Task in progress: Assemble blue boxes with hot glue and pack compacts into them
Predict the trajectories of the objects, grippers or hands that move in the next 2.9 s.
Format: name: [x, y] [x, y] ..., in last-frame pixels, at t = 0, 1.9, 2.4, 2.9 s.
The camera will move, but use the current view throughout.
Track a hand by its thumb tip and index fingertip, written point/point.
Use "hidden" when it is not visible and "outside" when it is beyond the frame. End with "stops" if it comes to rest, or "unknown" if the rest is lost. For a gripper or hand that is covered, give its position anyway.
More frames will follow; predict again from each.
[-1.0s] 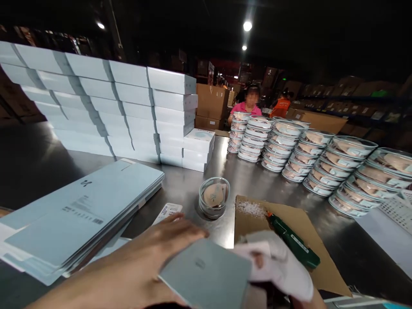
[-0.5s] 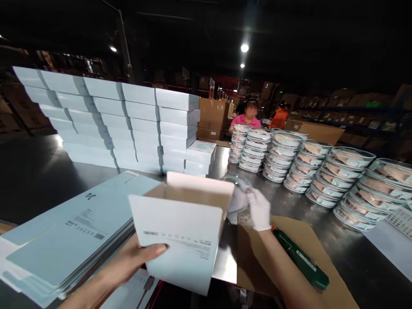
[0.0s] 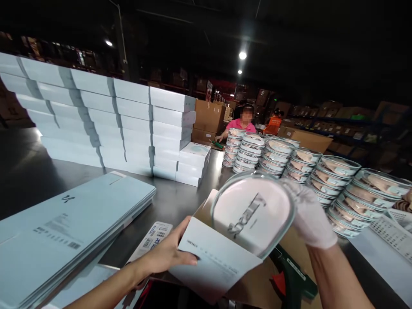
light blue carton: [216, 257] [214, 251] [210, 248] [210, 247]
green hot glue gun: [293, 276] hidden [267, 255] [279, 256]
left hand: [196, 262]/[200, 230] [210, 254]/[216, 223] [201, 250]/[205, 221] [191, 260]/[202, 230]

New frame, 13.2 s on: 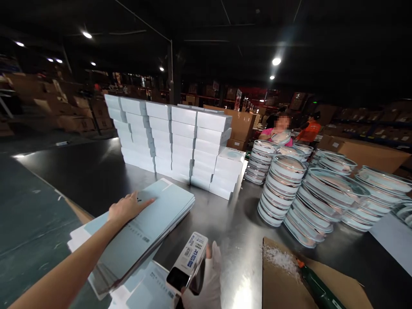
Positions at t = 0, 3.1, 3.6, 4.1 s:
white power bank: [188, 262] [191, 250] stops
light blue carton: [142, 225] [131, 228] stops
stack of flat blue cartons: [138, 236] [149, 235] stops
left hand: [148, 200]/[142, 196] [205, 241]/[207, 231] [204, 243]/[205, 234] unknown
right hand: [186, 281]/[203, 247] [169, 282]/[161, 306] unknown

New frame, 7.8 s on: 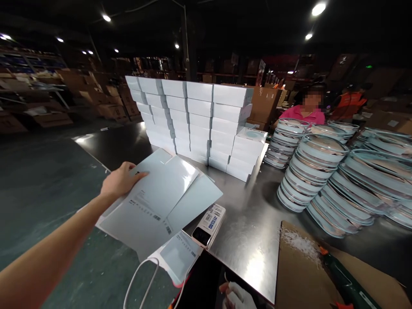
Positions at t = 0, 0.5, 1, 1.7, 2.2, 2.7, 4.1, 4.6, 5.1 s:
green hot glue gun: [344, 282] [344, 282] [344, 282] [344, 282] [344, 282] [344, 282] hidden outside hidden
light blue carton: [149, 197] [147, 185] [289, 250] [297, 275] [295, 234] [290, 247] [257, 278] [258, 283] [260, 294]
left hand: [145, 170]/[138, 167] [148, 149]/[136, 151] [232, 219]/[214, 221] [282, 277]/[288, 226] [279, 225]/[279, 203] [281, 244]/[281, 221] [246, 305]/[255, 270] [237, 290]/[244, 261] [229, 298]/[239, 270]

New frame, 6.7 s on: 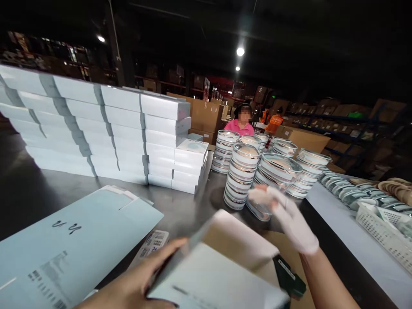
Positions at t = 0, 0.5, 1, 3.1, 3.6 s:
green hot glue gun: [290, 276] [290, 276] [290, 276] hidden [255, 257]
light blue carton: [222, 266] [205, 263] [185, 259] [206, 253] [208, 254]
round clear compact case: [281, 167] [285, 155] [255, 221] hidden hidden
right hand: [266, 191]/[250, 187] [299, 164]/[299, 163] [310, 222]/[281, 212] unknown

